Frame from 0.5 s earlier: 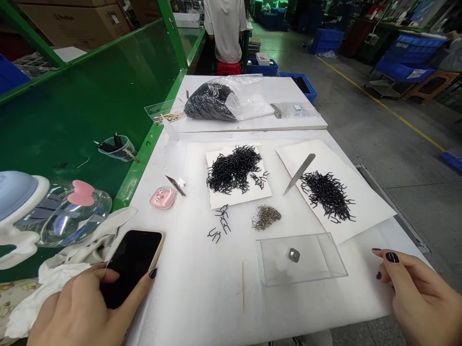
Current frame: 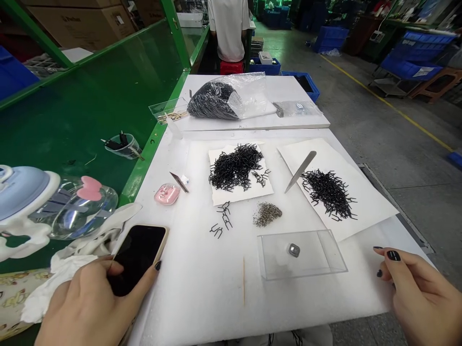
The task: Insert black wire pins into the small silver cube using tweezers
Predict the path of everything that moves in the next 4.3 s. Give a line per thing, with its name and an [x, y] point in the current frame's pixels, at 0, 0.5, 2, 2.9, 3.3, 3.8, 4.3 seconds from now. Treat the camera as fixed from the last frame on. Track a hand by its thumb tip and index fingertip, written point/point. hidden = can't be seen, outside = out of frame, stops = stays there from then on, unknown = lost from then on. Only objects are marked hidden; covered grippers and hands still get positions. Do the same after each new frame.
silver metal tweezers: [301, 171] [301, 171] hidden [324, 180] [324, 180] [334, 235] [338, 232]

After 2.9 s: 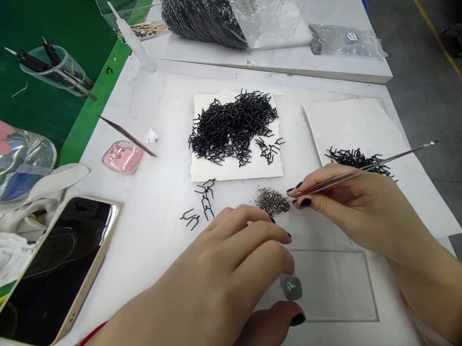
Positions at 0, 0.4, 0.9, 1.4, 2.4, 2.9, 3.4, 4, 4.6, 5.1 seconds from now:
silver metal tweezers: [365, 169] [367, 170] [378, 281] [377, 266] [378, 265] [381, 267] [379, 268] [379, 269] [377, 271] [373, 270]
left hand: [283, 291]/[292, 284] [280, 290]/[293, 292] [284, 289]/[287, 289] [282, 291]/[287, 293] [278, 288]/[287, 287] [280, 290]/[286, 290] [280, 288]/[286, 288] [283, 289]/[288, 287] [283, 292]/[287, 287] [282, 292]/[289, 291]

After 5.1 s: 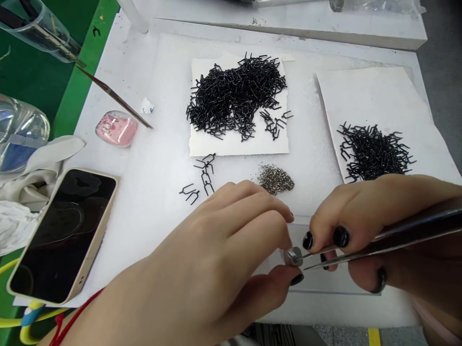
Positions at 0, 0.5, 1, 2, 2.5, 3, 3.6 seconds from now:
silver metal tweezers: hidden hidden hidden [450, 125] [384, 148] [392, 145] [392, 145]
left hand: [281, 264]/[289, 263] [283, 262]/[289, 258] [284, 263]/[291, 263] [280, 258]/[286, 260] [215, 185]/[213, 185] [212, 163]/[204, 165] unknown

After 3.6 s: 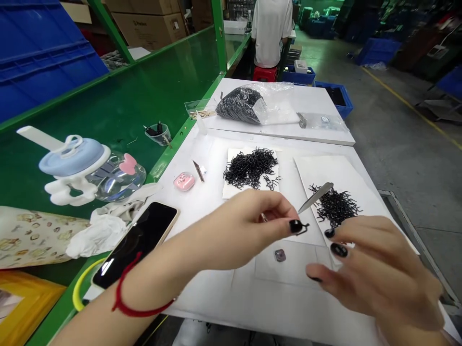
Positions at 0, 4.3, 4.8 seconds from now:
small silver cube: [280, 255] [288, 228] [288, 228]
left hand: [297, 224]/[291, 236] [290, 237]/[297, 232] [290, 239]/[295, 234]

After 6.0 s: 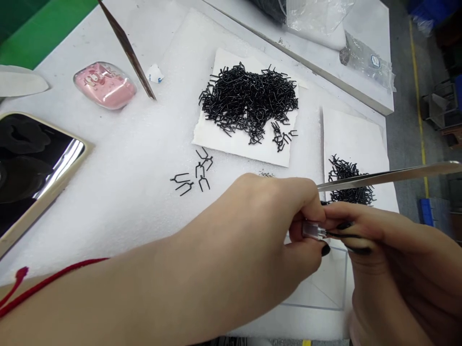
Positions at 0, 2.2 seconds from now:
left hand: [305, 240]/[319, 240] [313, 253]/[359, 256]

